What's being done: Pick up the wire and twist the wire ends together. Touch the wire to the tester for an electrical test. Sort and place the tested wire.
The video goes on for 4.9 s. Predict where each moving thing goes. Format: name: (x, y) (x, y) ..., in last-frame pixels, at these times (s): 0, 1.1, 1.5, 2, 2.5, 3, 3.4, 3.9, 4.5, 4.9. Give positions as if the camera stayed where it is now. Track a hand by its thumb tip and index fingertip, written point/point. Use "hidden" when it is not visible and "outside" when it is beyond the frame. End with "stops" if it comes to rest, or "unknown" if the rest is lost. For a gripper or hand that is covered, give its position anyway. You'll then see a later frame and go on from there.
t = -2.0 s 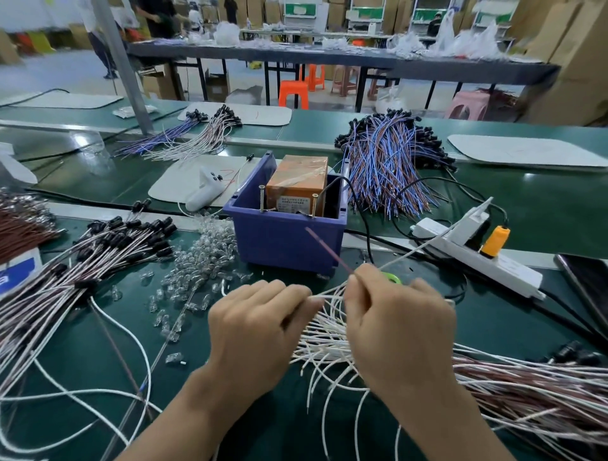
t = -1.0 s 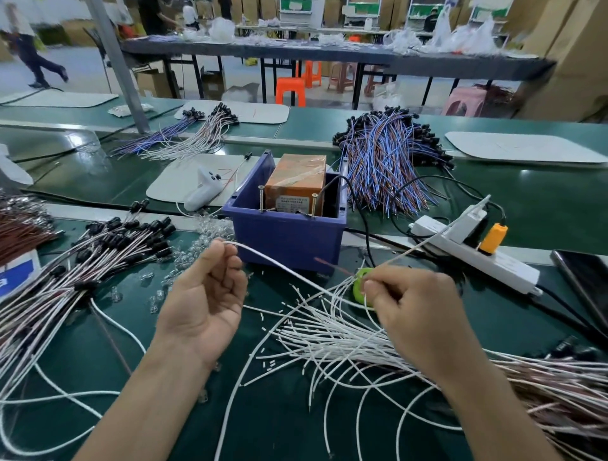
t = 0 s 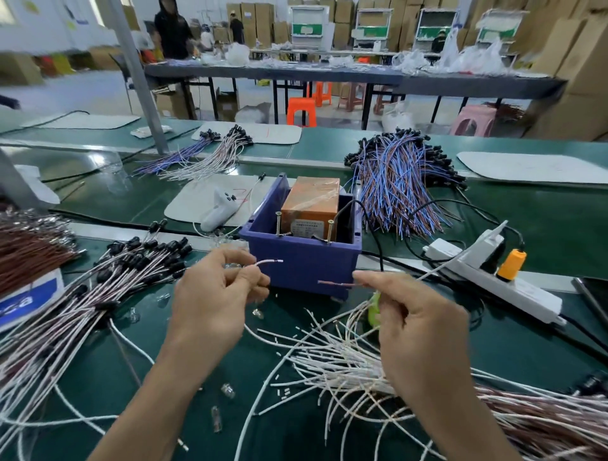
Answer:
white and brown wire pair with black socket: (304, 342) (319, 299) (320, 295) (320, 294) (334, 309) (510, 372) (460, 375) hidden hidden hidden
left hand: (250, 266)/(252, 258) (260, 227)/(260, 233) (259, 226)/(260, 233) (259, 225)/(261, 235) (260, 223)/(255, 241) (383, 306)/(384, 315) (378, 361)/(388, 356) (456, 432)/(447, 339) (399, 383)/(392, 363) (357, 334)/(364, 323)
right hand: (381, 292)/(357, 272) (345, 247)/(352, 252) (350, 240)/(355, 246) (350, 235)/(354, 244) (366, 250)/(377, 260) (579, 310)/(562, 326) (535, 394)/(535, 414) (455, 460)/(459, 339) (449, 411)/(449, 371) (395, 359)/(384, 340)

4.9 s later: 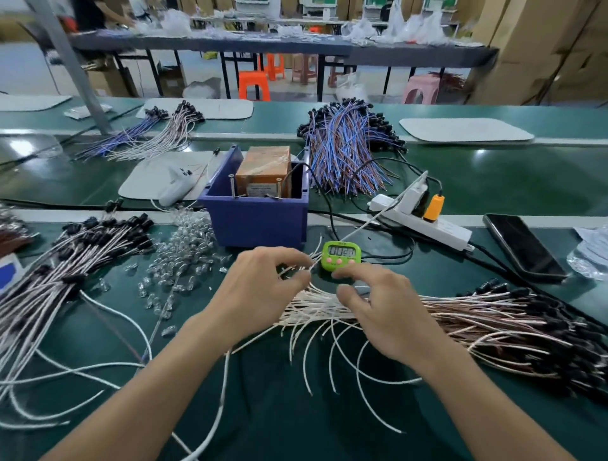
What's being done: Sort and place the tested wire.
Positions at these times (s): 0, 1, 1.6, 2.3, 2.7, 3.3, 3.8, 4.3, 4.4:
white and brown wire pair with black socket: hidden hidden (66, 259) (230, 215) (309, 238) (310, 241) (272, 263) (291, 256) (283, 260)
left hand: (307, 270)/(313, 262) (79, 297)/(64, 273) (52, 274)/(48, 260) (124, 229)/(120, 216) (262, 259)/(273, 257) (277, 262)/(269, 275) (274, 258)/(271, 262) (266, 253)/(258, 271) (279, 261)/(269, 278)
right hand: (338, 285)/(330, 274) (112, 265)/(90, 267) (100, 240)/(87, 250) (318, 215)/(303, 210) (385, 252)/(371, 256) (391, 248)/(378, 247) (280, 266)/(258, 250) (309, 228)/(303, 228) (286, 240)/(278, 245)

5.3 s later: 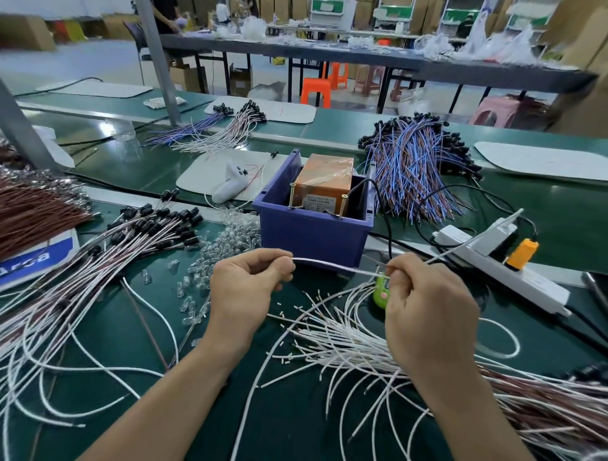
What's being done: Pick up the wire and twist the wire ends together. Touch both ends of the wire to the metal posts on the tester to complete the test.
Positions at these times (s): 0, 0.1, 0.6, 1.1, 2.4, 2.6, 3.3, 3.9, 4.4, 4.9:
white and brown wire pair with black socket: (366, 273) (357, 271) (323, 286) (332, 283) (329, 309) (329, 310) (327, 311) (365, 314) (513, 334) (461, 353)
left hand: (290, 261)/(292, 252) (295, 258)/(292, 254) (275, 251)/(278, 251) (315, 269)/(324, 265) (265, 233)/(266, 260) (260, 230)/(263, 258) (258, 228)/(265, 257) (279, 231)/(281, 256) (394, 274)/(414, 274) (384, 327)/(395, 332)
right hand: (403, 271)/(392, 274) (384, 278)/(373, 279) (340, 290)/(324, 288) (341, 283)/(330, 277) (355, 219)/(358, 226) (357, 219)/(361, 226) (358, 215)/(360, 220) (375, 244)/(378, 250) (580, 291)/(580, 297) (493, 370)/(492, 374)

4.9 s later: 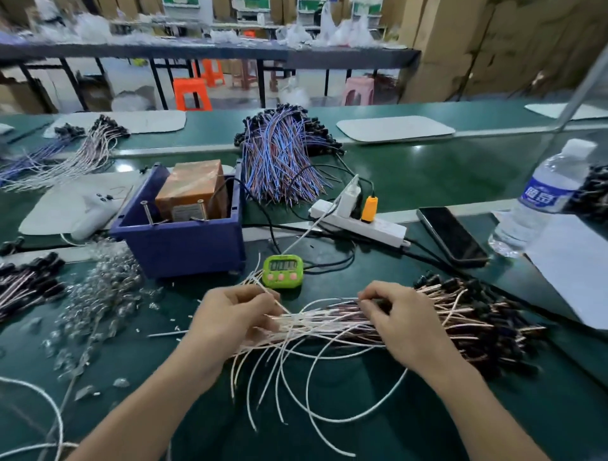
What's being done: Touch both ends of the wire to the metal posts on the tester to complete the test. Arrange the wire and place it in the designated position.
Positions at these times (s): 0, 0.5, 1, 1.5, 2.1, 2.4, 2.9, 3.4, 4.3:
left hand: (270, 304)/(280, 305) (360, 321)/(362, 267) (395, 341)/(409, 283) (365, 335)/(362, 296) (274, 322)/(277, 284) (129, 292)/(135, 279) outside outside outside
right hand: (359, 305)/(358, 309) (472, 304)/(422, 283) (453, 300)/(439, 295) (365, 337)/(365, 290) (321, 337)/(314, 288) (189, 304)/(162, 291) (42, 306)/outside outside (86, 303)/(52, 303)

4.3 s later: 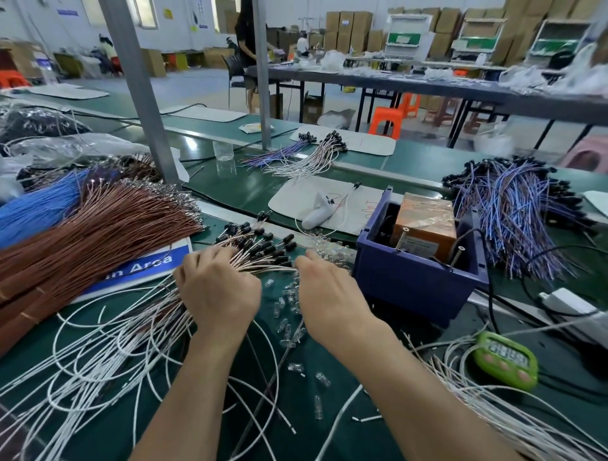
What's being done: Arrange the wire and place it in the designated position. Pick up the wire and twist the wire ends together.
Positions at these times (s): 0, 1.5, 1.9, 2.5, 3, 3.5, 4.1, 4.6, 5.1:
white and brown wire pair with black socket: (271, 268) (460, 309) (482, 302) (466, 303) (469, 305) (474, 307) (435, 301) (422, 343) (423, 365)
left hand: (237, 274)/(234, 248) (328, 287)/(341, 278) (397, 357)/(416, 319) (386, 335)/(398, 309) (383, 347)/(412, 335) (396, 353)/(406, 370) (386, 368)/(416, 325) (360, 283)/(362, 312) (356, 246)/(364, 261)
right hand: (322, 293)/(302, 281) (598, 428)/(593, 402) (544, 426)/(541, 407) (543, 436)/(532, 412) (545, 437)/(536, 411) (583, 409)/(576, 396) (438, 324)/(427, 332) (462, 316)/(462, 316) (466, 280)/(477, 295)

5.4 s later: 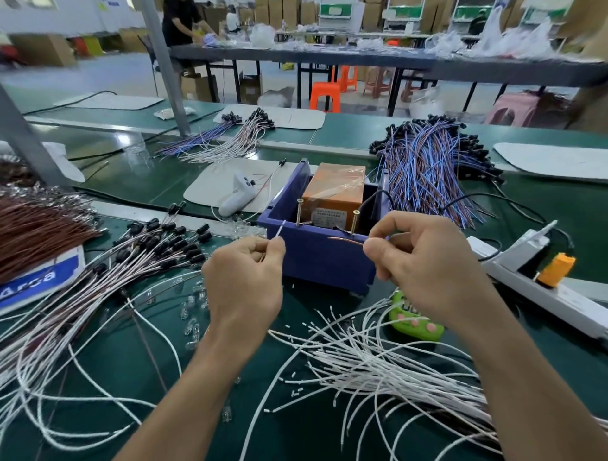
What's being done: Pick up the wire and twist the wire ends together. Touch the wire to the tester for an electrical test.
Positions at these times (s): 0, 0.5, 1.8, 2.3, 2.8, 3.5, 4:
white and brown wire pair with black socket: (333, 337) (336, 338) (334, 335) (337, 335) (339, 335) (405, 365) (503, 407)
left hand: (278, 233)/(285, 256) (290, 227)/(294, 250) (293, 225)/(297, 249) (293, 225)/(293, 252) (293, 228)/(295, 254) (328, 226)/(343, 251) (394, 360)/(404, 357)
right hand: (365, 241)/(368, 248) (364, 241)/(368, 255) (371, 226)/(375, 238) (372, 227)/(376, 239) (373, 226)/(376, 239) (449, 254)/(454, 282) outside/(606, 448)

